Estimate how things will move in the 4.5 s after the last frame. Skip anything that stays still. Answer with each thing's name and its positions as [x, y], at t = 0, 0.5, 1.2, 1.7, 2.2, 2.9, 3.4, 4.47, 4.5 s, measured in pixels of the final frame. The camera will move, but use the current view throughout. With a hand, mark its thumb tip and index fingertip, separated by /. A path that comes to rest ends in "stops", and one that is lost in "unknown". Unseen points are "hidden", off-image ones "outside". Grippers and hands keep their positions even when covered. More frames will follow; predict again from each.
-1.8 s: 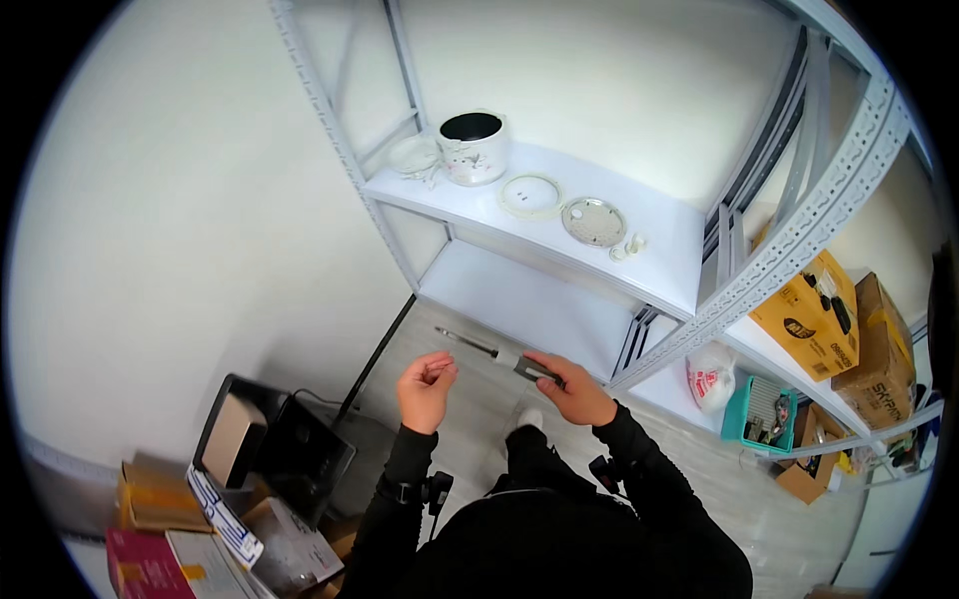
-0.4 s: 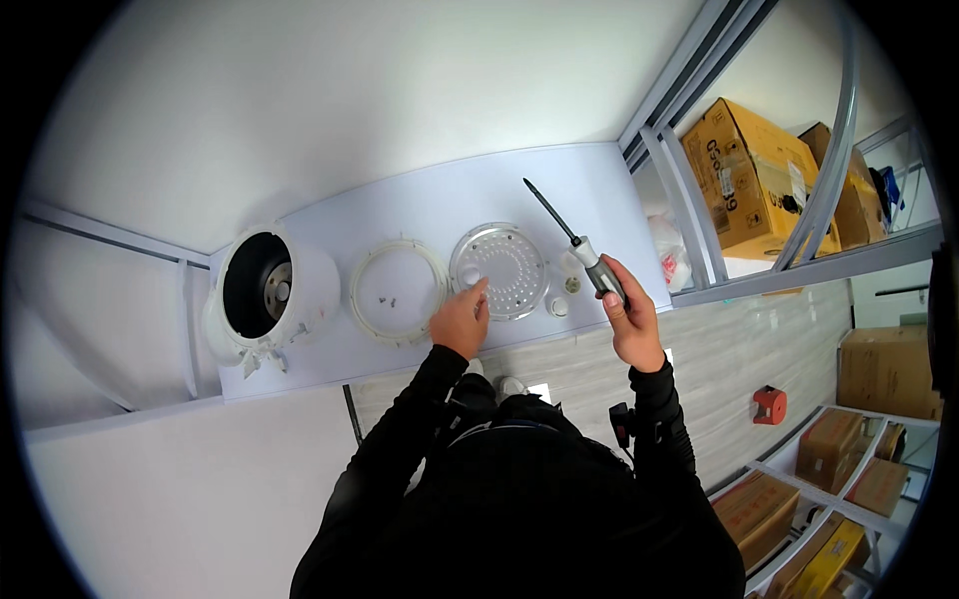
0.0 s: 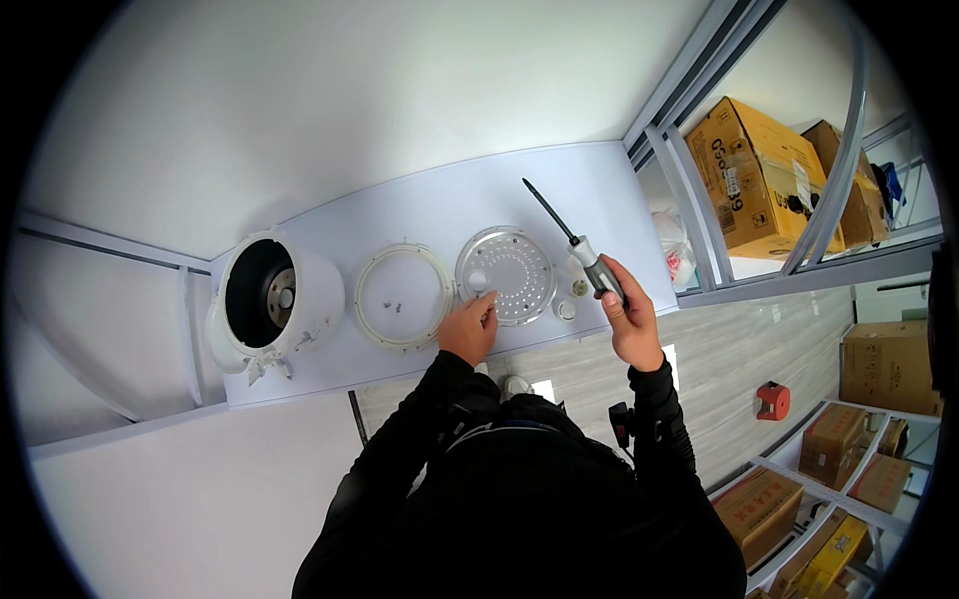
gray-handled screwdriver: [584, 253] [589, 258] [655, 296] [613, 291] [463, 292] [257, 301] [268, 304] [258, 300] [256, 300]
left hand: [491, 313]/[495, 296] [483, 321]/[480, 298] [452, 351]/[445, 330] [425, 400]/[416, 385] [332, 412]/[322, 400] [262, 372]/[245, 355] [284, 350]/[249, 319] [279, 354]/[247, 323] [277, 353]/[246, 323]
right hand: [603, 293]/[602, 260] [609, 300]/[607, 265] [637, 343]/[646, 277] [601, 339]/[594, 303] [472, 339]/[468, 295] [278, 332]/[290, 303] [257, 298]/[270, 284] [251, 296]/[262, 279] [252, 297]/[262, 278]

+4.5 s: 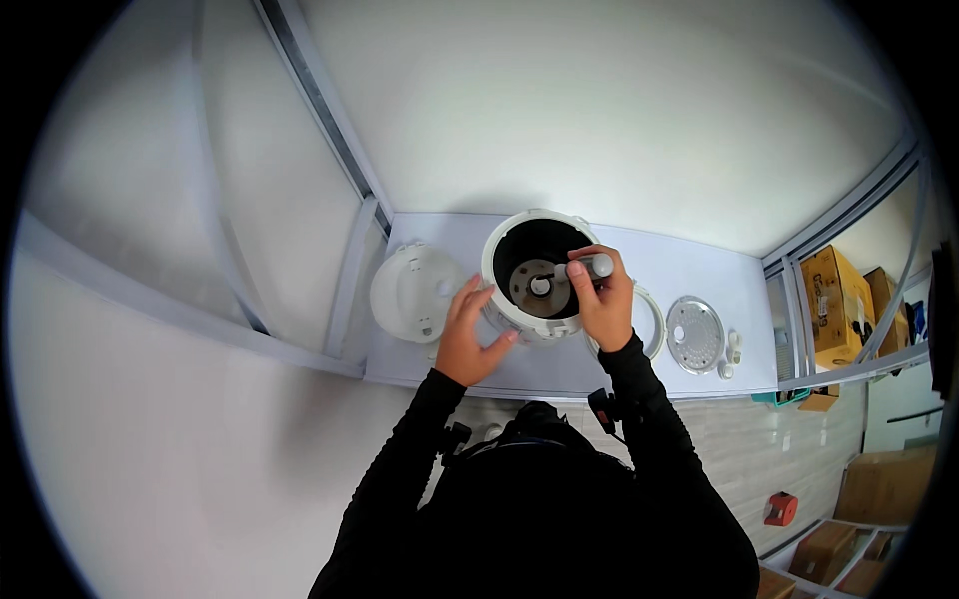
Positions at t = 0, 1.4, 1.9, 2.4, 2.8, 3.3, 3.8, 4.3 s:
gray-handled screwdriver: [563, 271] [632, 345] [611, 383] [620, 385] [613, 402] [630, 369] [655, 386] [666, 392]
white rice cooker lid: [417, 292] [418, 263] [491, 332] [517, 390] [533, 390] [598, 308] [565, 388] [573, 396]
left hand: [509, 334]/[489, 289] [387, 312]/[360, 289] [398, 347]/[381, 324] [480, 340]/[446, 318] [524, 367]/[488, 344] [497, 350]/[494, 313] [520, 380]/[498, 351] [525, 383]/[508, 355]
right hand: [569, 266]/[578, 255] [665, 345]/[669, 319] [595, 344]/[593, 301] [623, 335]/[611, 314] [594, 358]/[582, 332] [646, 332]/[664, 303] [613, 377]/[638, 352] [619, 386]/[646, 361]

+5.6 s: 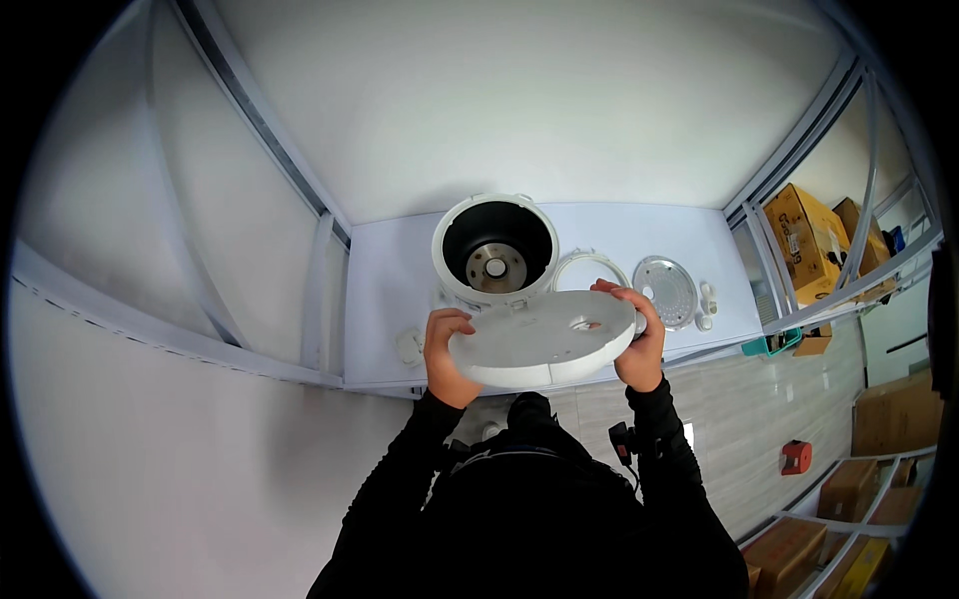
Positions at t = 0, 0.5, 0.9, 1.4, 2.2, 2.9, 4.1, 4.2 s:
gray-handled screwdriver: [638, 323] [611, 294] [583, 262] [569, 259] [595, 274] [553, 334] [547, 338] [555, 336]
white rice cooker lid: [542, 338] [525, 268] [500, 228] [494, 242] stops
small white plastic hinge cover: [411, 347] [411, 347] [411, 347] [411, 347] [411, 347] [411, 347] [509, 334] [513, 333]
left hand: [491, 345]/[466, 328] [506, 320]/[461, 289] [493, 294]/[441, 258] [481, 284]/[424, 267] [438, 312]/[411, 296] [436, 365]/[399, 330] [500, 350]/[502, 328] [504, 347]/[499, 321]
right hand: [593, 332]/[609, 290] [580, 288]/[596, 249] [553, 257]/[569, 225] [543, 252]/[558, 238] [566, 257]/[585, 231] [554, 314]/[555, 294] [516, 347]/[522, 321] [523, 342]/[533, 319]

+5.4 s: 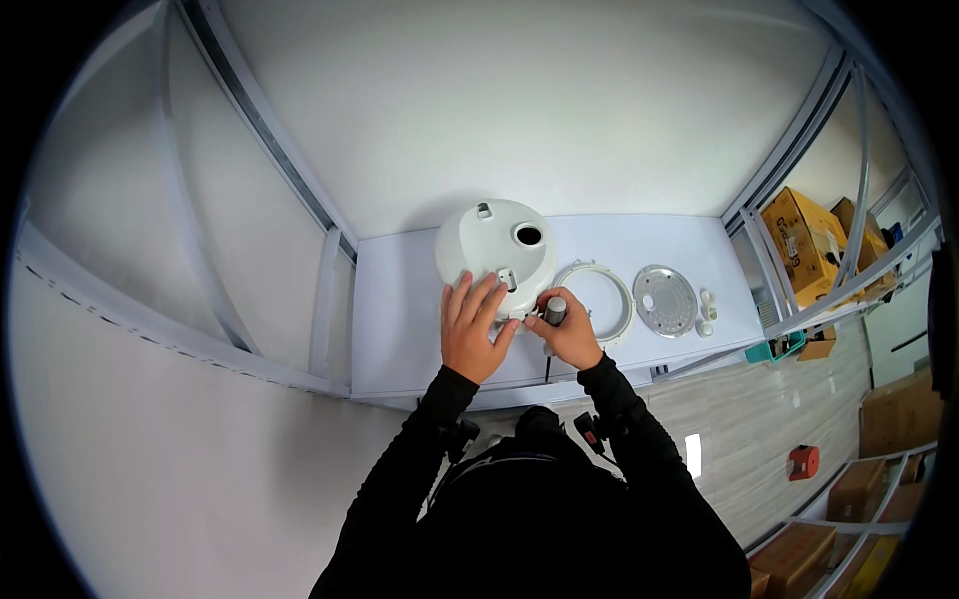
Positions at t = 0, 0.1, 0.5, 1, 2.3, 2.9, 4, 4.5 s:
gray-handled screwdriver: [553, 320] [553, 319] [553, 312] [559, 313] [553, 319] [572, 313] [566, 355] [604, 362]
small white plastic hinge cover: [520, 322] [520, 321] [520, 319] [522, 321] hidden [502, 332] [502, 332] hidden
left hand: [513, 322]/[503, 288] [513, 321]/[502, 287] [513, 320]/[502, 290] [511, 324]/[503, 291] [508, 332]/[505, 299] [510, 338]/[479, 286] [442, 350]/[438, 349] [503, 360]/[505, 352]
right hand: [527, 321]/[539, 305] [527, 320]/[539, 305] [527, 317]/[541, 302] [534, 317]/[544, 303] [531, 332]/[559, 264] [551, 314]/[563, 269] [584, 345]/[581, 321] [672, 351]/[658, 338]

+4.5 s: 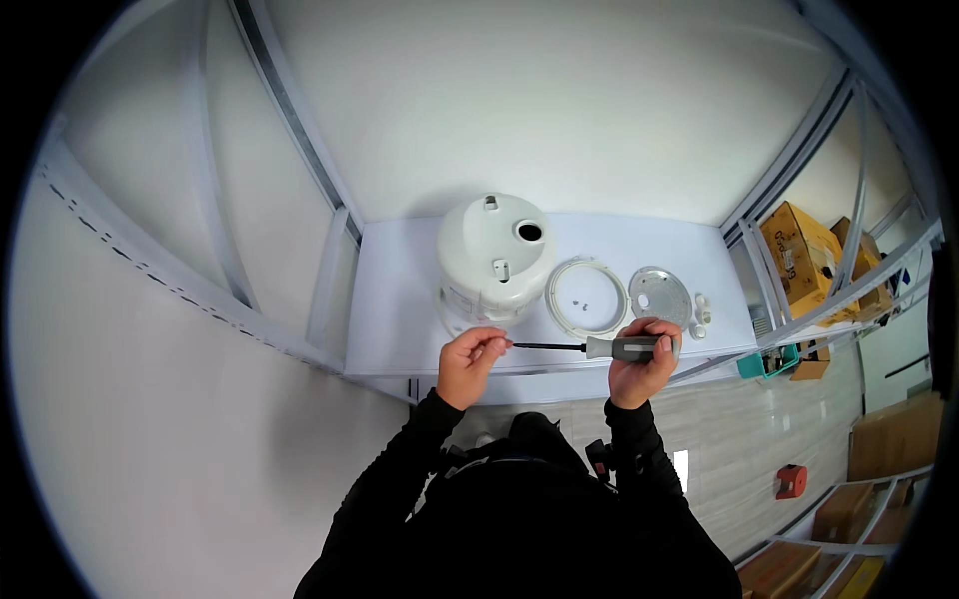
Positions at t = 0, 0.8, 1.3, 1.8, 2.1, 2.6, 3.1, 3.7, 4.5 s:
gray-handled screwdriver: [598, 347] [676, 433] [689, 455] [675, 458] [658, 452] [582, 432] [538, 384] [526, 381] [519, 378]
small metal screw: [508, 343] [598, 397] [609, 420] [583, 422] [568, 422] [519, 367] [513, 325] [514, 326] [509, 312]
left hand: [498, 342]/[501, 334] [594, 385]/[598, 389] [607, 419]/[608, 415] [578, 421]/[579, 418] [564, 419]/[565, 417] [515, 357]/[522, 358] [509, 316]/[516, 324] [513, 316]/[518, 325] [517, 362]/[536, 360]
right hand: [664, 339]/[651, 328] [716, 447]/[712, 429] [727, 468]/[724, 449] [712, 473]/[712, 449] [690, 465]/[692, 443] [597, 459]/[594, 431] [547, 411]/[547, 386] [530, 409]/[533, 388] [539, 401]/[525, 389]

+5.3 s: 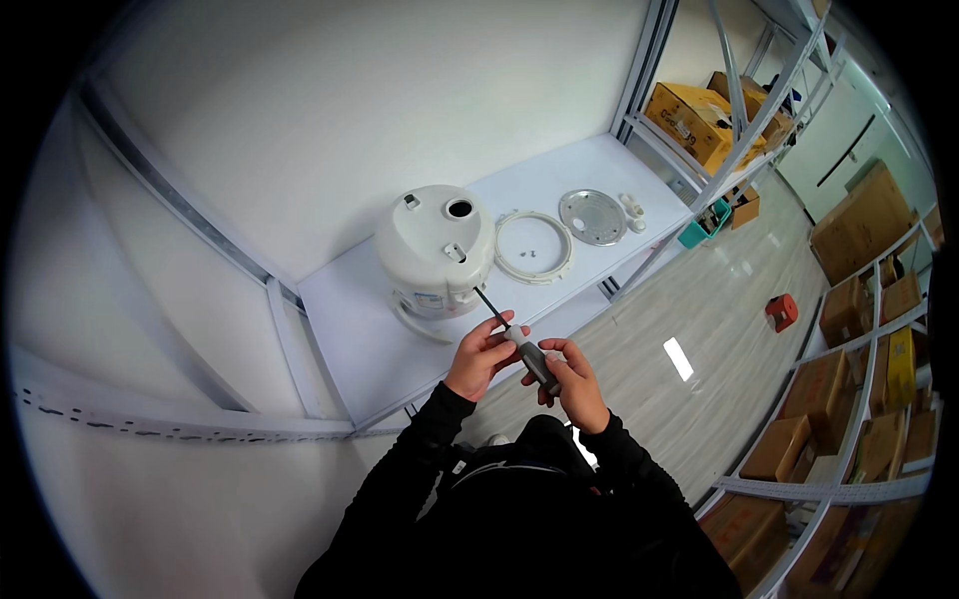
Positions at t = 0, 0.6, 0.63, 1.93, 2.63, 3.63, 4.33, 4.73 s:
gray-handled screwdriver: [515, 335] [514, 335] [514, 336] [505, 338] [513, 336] [543, 327] [569, 264] [523, 205]
curved white plastic handle: [414, 326] [414, 326] [414, 326] [414, 326] [414, 326] [414, 326] [401, 318] [391, 329]
left hand: [510, 337]/[512, 315] [512, 334]/[518, 319] [512, 335]/[517, 321] [507, 332]/[509, 323] [509, 333]/[513, 320] [458, 323]/[448, 320] [425, 333]/[401, 328] [409, 342]/[394, 344]
right hand: [543, 358]/[538, 347] [542, 362]/[539, 345] [538, 365]/[538, 344] [534, 361]/[532, 344] [538, 357]/[534, 343] [567, 335]/[559, 328] [552, 294]/[563, 279] [515, 234]/[512, 220]

